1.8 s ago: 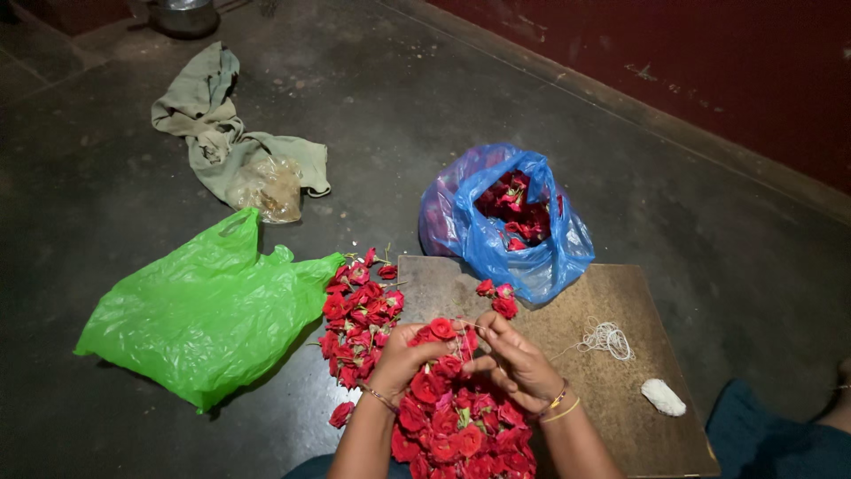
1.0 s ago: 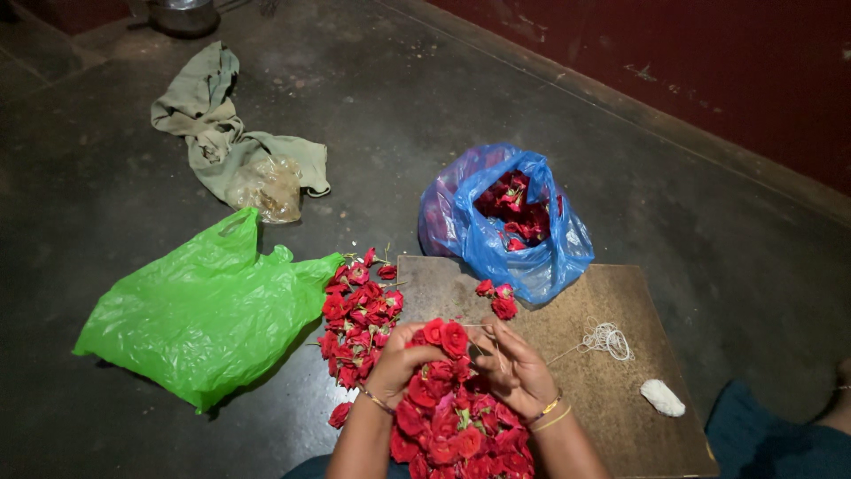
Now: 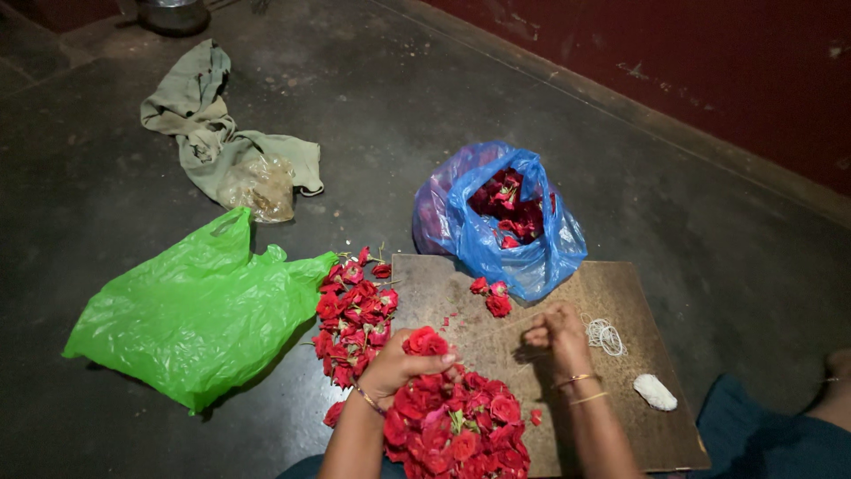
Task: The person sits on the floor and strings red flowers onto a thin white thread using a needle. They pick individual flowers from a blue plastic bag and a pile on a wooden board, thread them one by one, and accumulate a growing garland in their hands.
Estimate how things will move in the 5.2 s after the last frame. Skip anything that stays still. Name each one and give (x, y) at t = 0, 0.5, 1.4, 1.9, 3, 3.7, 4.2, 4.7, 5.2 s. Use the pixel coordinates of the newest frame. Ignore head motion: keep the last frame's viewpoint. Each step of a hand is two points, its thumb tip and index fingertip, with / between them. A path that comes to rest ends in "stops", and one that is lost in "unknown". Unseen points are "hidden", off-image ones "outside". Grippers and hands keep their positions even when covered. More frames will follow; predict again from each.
small red rose: (479, 285) (479, 285) (479, 285) (479, 285) (464, 335) (460, 353) (458, 357) hidden hidden
left hand: (448, 361)/(449, 358) (446, 343)/(443, 341) (441, 340)/(441, 329) (440, 336)/(438, 324) (440, 340)/(440, 328) (441, 344)/(442, 332) (440, 344)/(440, 330) (435, 335)/(437, 325) (443, 355)/(453, 336)
right hand: (547, 313)/(545, 312) (538, 303)/(541, 298) (463, 334)/(461, 327) (481, 314)/(480, 304) (470, 346)/(465, 326) (477, 342)/(465, 334) (487, 343)/(483, 356) (481, 353)/(482, 366) (471, 333)/(467, 340)

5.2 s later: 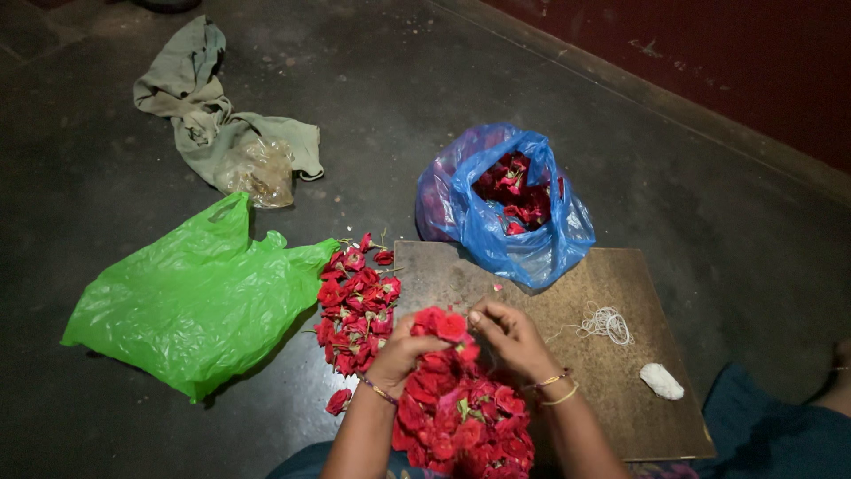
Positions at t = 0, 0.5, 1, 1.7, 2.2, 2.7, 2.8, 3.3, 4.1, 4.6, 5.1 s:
right hand: (472, 320)/(468, 327) (491, 308)/(488, 320) (488, 317)/(489, 331) (499, 312)/(486, 310) (501, 307)/(480, 307) (501, 310)/(491, 313) (502, 308)/(492, 311) (547, 293)/(544, 293) (499, 314)/(508, 305) (517, 317)/(510, 306) (506, 318)/(498, 305)

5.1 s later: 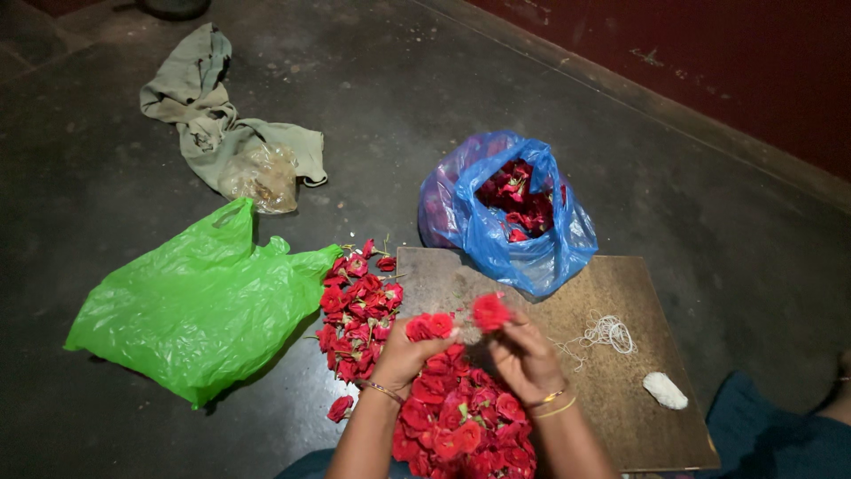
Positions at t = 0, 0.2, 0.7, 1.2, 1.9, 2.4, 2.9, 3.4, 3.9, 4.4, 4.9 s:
red rose garland: (460, 406) (457, 401) (458, 396) (461, 383) (457, 375) (462, 383) (465, 403) stops
red rose: (489, 313) (454, 315) (449, 315) (445, 304) (445, 299) (455, 312) (463, 328) (450, 318) stops
red rose: hidden hidden hidden hidden hidden (523, 201) (499, 298) (502, 308) (503, 304) (471, 336) (471, 341)
left hand: (452, 340)/(455, 327) (446, 338)/(450, 322) (447, 337)/(448, 322) (443, 329)/(441, 315) (441, 324)/(441, 314) (451, 338)/(453, 326) (454, 349)/(458, 335) (445, 340)/(448, 328) (441, 335)/(441, 322) (445, 334)/(450, 321) (446, 339)/(448, 323)
right hand: (509, 324)/(501, 310) (476, 332)/(472, 324) (472, 329)/(466, 320) (450, 284)/(442, 251) (457, 218)/(459, 214) (512, 212)/(523, 194) (488, 309)/(491, 281) (494, 320)/(499, 285) (512, 303)/(509, 297) (484, 331)/(469, 324) (471, 345)/(465, 326)

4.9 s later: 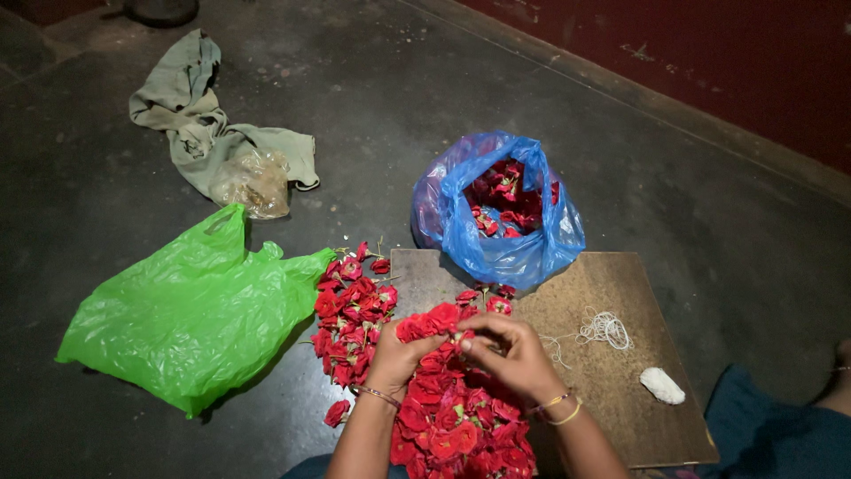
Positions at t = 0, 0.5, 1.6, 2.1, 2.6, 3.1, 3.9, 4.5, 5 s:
left hand: (440, 340)/(442, 324) (440, 344)/(446, 326) (435, 343)/(439, 318) (451, 345)/(451, 325) (440, 347)/(450, 323) (445, 362)/(459, 349) (442, 351)/(444, 329) (451, 363)/(453, 347) (456, 358)/(457, 341)
right hand: (465, 346)/(458, 327) (487, 317)/(460, 317) (465, 354)/(463, 365) (493, 322)/(495, 337) (469, 346)/(459, 348) (469, 326)/(465, 332) (507, 320)/(511, 339) (510, 323)/(498, 320) (499, 334)/(487, 333)

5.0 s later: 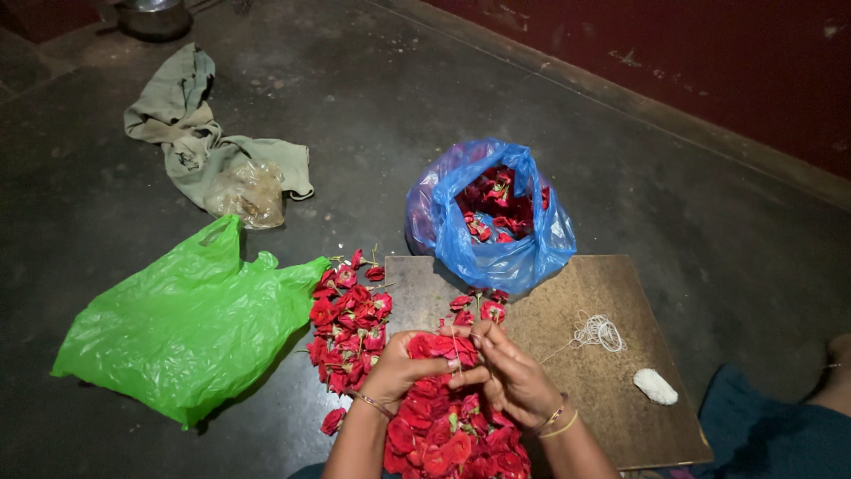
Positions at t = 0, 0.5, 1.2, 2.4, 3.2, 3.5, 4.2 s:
red rose: (463, 319) (463, 319) (463, 319) (463, 319) (480, 327) (469, 330) (444, 327)
left hand: (448, 365)/(449, 348) (449, 366)/(440, 337) (444, 362)/(448, 339) (440, 371)/(445, 357) (447, 367)/(446, 353) (441, 356)/(444, 344) (439, 347)/(442, 335)
right hand: (489, 340)/(477, 339) (499, 333)/(484, 332) (502, 331)/(490, 328) (531, 323)/(526, 314) (493, 335)/(499, 325) (484, 340)/(487, 331) (510, 338)/(506, 327)

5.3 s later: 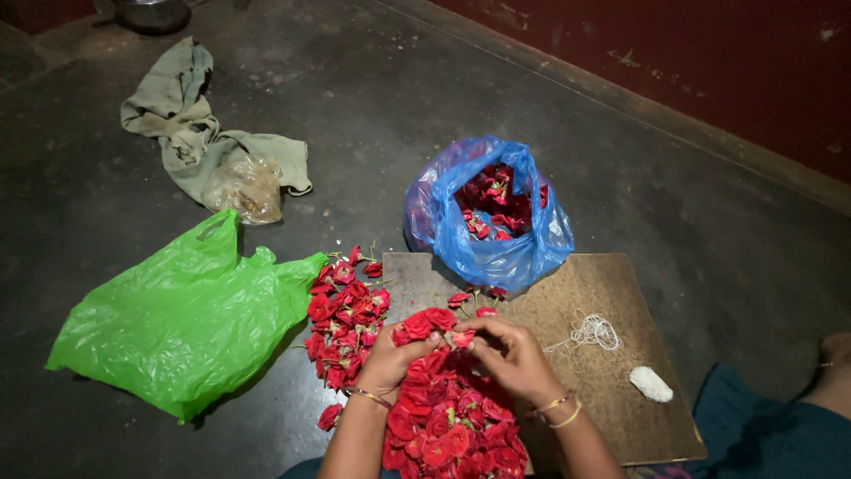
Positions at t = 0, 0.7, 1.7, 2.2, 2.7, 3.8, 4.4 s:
thin white thread: (594, 331) (594, 331) (590, 337) (590, 338) (593, 340) (588, 338) (555, 341)
red rose: (440, 319) (438, 321) (441, 321) (444, 334) (447, 321) (447, 324) (447, 337)
right hand: (472, 343)/(461, 330) (473, 338)/(449, 335) (467, 361)/(474, 380) (470, 318)/(472, 333) (466, 352)/(471, 370) (494, 306)/(485, 319) (496, 315)/(502, 339)

